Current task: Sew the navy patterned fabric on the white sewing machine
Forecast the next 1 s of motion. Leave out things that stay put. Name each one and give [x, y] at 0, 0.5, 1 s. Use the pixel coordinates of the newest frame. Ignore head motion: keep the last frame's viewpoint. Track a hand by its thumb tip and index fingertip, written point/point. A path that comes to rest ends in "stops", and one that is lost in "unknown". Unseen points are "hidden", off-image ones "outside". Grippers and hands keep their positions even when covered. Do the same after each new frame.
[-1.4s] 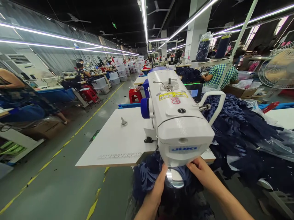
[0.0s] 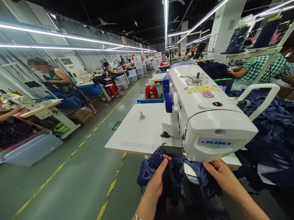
navy patterned fabric: [177, 182] [176, 179] [171, 192]
right hand: [203, 159]/[197, 153] [206, 164]/[203, 163] [249, 213]/[241, 213]

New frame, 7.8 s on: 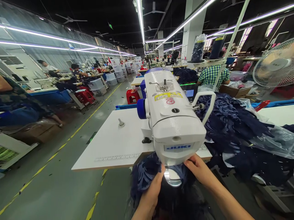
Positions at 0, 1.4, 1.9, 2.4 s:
navy patterned fabric: [168, 191] [165, 189] [159, 195] [157, 197]
left hand: [162, 165]/[161, 160] [164, 163]/[163, 156] [144, 168]/[156, 169] [146, 177]/[151, 168]
right hand: [183, 159]/[183, 159] [184, 159]/[183, 161] [181, 162]/[177, 155] [182, 162]/[177, 155]

